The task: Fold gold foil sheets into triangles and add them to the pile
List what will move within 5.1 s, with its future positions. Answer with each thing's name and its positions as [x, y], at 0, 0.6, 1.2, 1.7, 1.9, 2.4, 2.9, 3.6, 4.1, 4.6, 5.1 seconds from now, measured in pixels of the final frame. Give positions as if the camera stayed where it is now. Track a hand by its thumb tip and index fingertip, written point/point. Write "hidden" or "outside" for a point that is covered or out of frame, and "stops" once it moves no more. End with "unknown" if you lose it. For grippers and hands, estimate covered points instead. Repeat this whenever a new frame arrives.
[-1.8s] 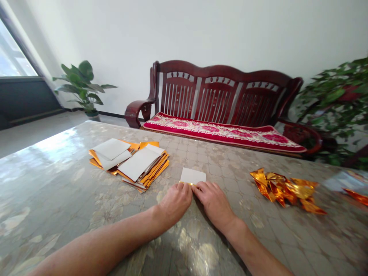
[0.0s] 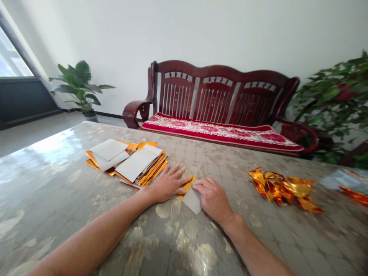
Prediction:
gold foil sheet with white backing: [190, 195] [190, 195] [190, 194] [190, 194] [190, 194] [188, 193] [193, 189] [194, 190] [194, 183] stops
right hand: [203, 190]/[192, 189] [203, 189]/[191, 186] [204, 188]/[192, 183] [202, 188]/[191, 183] [200, 188]/[190, 184] [197, 189]/[192, 187] [198, 196]/[198, 190] [210, 192]/[199, 190] [206, 181]/[206, 188] [207, 184]/[205, 187] [206, 184]/[205, 187]

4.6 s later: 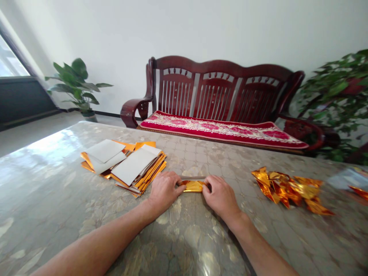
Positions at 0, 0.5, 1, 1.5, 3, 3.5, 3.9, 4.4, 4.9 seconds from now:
left hand: [184, 185]/[179, 187] [182, 184]/[178, 186] [181, 182]/[177, 186] [180, 182]/[176, 182] [188, 194]/[196, 193] [186, 198]/[195, 190] [182, 198]/[188, 192] [180, 193]/[185, 192] [186, 191]/[184, 193]
right hand: [208, 185]/[206, 189] [207, 186]/[206, 189] [207, 185]/[206, 188] [206, 185]/[207, 188] [205, 181]/[204, 183] [199, 184]/[205, 181] [206, 182]/[206, 180] [197, 188]/[198, 193] [197, 190]/[197, 191]

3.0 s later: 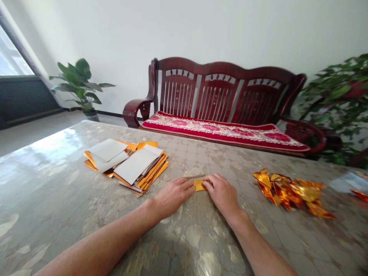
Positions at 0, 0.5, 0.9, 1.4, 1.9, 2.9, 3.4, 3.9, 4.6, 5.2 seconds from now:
left hand: [190, 194]/[197, 193] [187, 198]/[196, 190] [183, 199]/[189, 192] [181, 193]/[187, 193] [187, 191]/[185, 193] [190, 192]/[190, 195] [185, 192]/[192, 192] [182, 189]/[192, 191] [183, 189]/[192, 191] [187, 187]/[191, 188]
right hand: [206, 182]/[205, 183] [200, 185]/[206, 182] [208, 183]/[207, 181] [198, 189]/[199, 193] [199, 190]/[198, 192] [198, 193]/[194, 193] [199, 190]/[197, 192] [199, 187]/[200, 192] [199, 186]/[202, 192] [201, 184]/[203, 191]

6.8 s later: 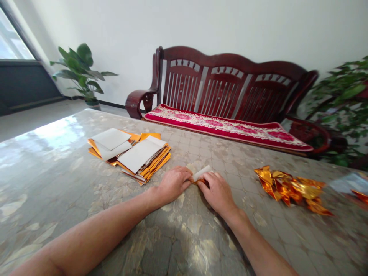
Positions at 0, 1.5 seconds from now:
left hand: [190, 182]/[193, 184] [180, 181]/[188, 182]

